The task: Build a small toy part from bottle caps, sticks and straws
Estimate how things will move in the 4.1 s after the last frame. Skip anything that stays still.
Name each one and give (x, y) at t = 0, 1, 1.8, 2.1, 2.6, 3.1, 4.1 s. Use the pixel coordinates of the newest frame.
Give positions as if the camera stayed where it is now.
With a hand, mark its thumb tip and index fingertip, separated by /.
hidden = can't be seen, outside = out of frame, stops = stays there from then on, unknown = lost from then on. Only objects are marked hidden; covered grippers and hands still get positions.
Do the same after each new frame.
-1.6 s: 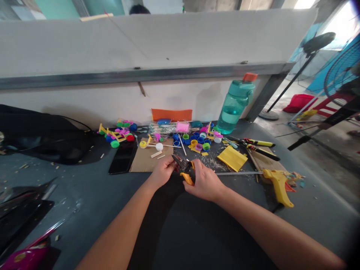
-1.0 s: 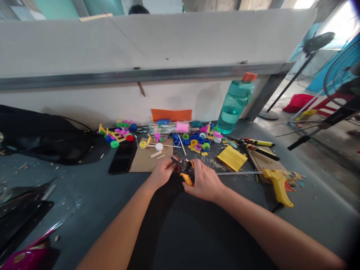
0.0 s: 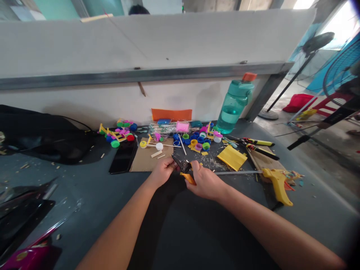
right hand: (188, 180)/(191, 172) (186, 181)/(191, 165) (186, 183)/(190, 167) (186, 183)/(190, 167) (186, 184)/(191, 171) (188, 180)/(191, 171) (184, 186)/(190, 171)

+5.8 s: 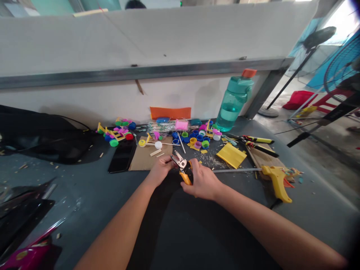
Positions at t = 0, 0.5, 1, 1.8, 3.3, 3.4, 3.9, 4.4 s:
orange-handled cutting pliers: (183, 167) (183, 169) (184, 165) (192, 161) (184, 166) stops
small pale stick: hidden hidden hidden (174, 155) (170, 159) stops
left hand: (179, 162)/(179, 163) (180, 163)/(178, 164) (179, 161)/(178, 165) (176, 155)/(177, 156) (180, 161)/(179, 161) stops
right hand: (183, 183)/(188, 168) (183, 185)/(189, 171) (186, 178)/(189, 169) (187, 170)/(196, 165) (183, 181)/(189, 168) (183, 182)/(189, 168) (184, 180)/(190, 171) (183, 181)/(190, 168)

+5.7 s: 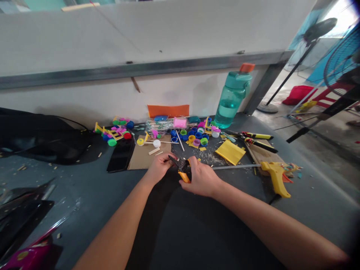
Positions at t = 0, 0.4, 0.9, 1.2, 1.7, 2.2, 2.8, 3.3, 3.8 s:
orange-handled cutting pliers: (183, 168) (183, 168) (184, 166) (183, 168) (183, 169) (183, 164) (191, 159) (190, 159) (185, 162)
left hand: (177, 160)/(177, 162) (179, 161)/(176, 164) (178, 160)/(177, 162) (177, 161)/(176, 164) (177, 160)/(175, 163) (177, 159)/(176, 160) (174, 155)/(176, 153) (173, 152)/(170, 154) (177, 154)/(174, 153)
right hand: (182, 181)/(189, 166) (182, 183)/(188, 169) (183, 180)/(189, 167) (183, 182)/(189, 168) (184, 181)/(189, 168) (186, 175)/(189, 167) (185, 168)/(195, 163) (185, 170)/(194, 164) (183, 176)/(190, 166)

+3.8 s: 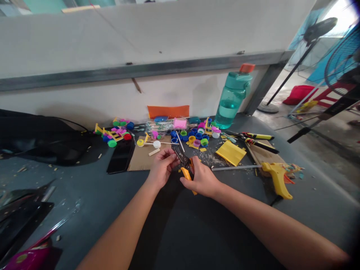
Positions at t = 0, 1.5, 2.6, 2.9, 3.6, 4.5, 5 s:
orange-handled cutting pliers: (185, 164) (183, 165) (183, 166) (183, 167) (193, 159) (238, 141) (258, 143)
right hand: (183, 178)/(190, 167) (183, 180)/(189, 168) (183, 179)/(189, 167) (183, 180)/(189, 167) (186, 167)/(196, 163) (232, 152)/(233, 134) (254, 150)/(250, 142)

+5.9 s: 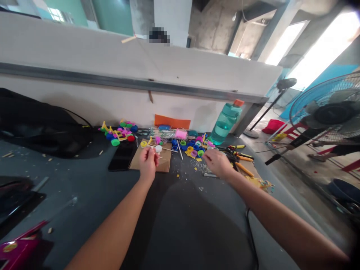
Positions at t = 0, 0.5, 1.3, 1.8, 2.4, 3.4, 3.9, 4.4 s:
small pale stick: (151, 147) (139, 148) (197, 169) (197, 167) (168, 150) (171, 152) stops
short flat wooden stick: (161, 157) (152, 156) (215, 168) (209, 165) (169, 150) (173, 152) stops
left hand: (155, 149)/(157, 152) (141, 148)/(143, 149) (200, 168)/(197, 172) (197, 167)/(195, 170) (172, 152)/(171, 156) (174, 154)/(173, 157) stops
right hand: (204, 156)/(203, 160) (158, 159)/(157, 160) (206, 167)/(204, 165) (200, 167)/(199, 166) (179, 193)/(181, 170) (187, 228)/(181, 193) (189, 185)/(186, 174) (189, 185)/(187, 174)

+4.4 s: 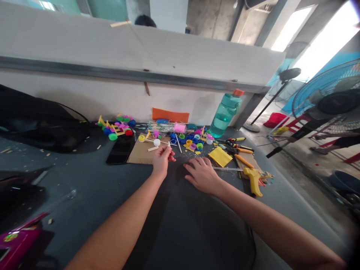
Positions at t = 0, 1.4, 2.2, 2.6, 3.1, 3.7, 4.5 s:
small pale stick: (169, 145) (170, 145) (171, 145) (170, 145) (170, 144) (170, 144) (189, 155)
short flat wooden stick: (169, 143) (170, 143) (171, 144) (171, 144) (170, 144) (170, 143) (189, 153)
left hand: (172, 146)/(171, 150) (173, 147)/(172, 150) (173, 147)/(172, 150) (173, 147)/(173, 150) (173, 147)/(172, 150) (173, 147)/(172, 150) (190, 158)/(189, 162)
right hand: (187, 177)/(185, 166) (184, 178)/(185, 162) (188, 195)/(188, 170) (187, 197)/(184, 176) (175, 205)/(167, 186) (181, 191)/(175, 177) (203, 151)/(203, 159)

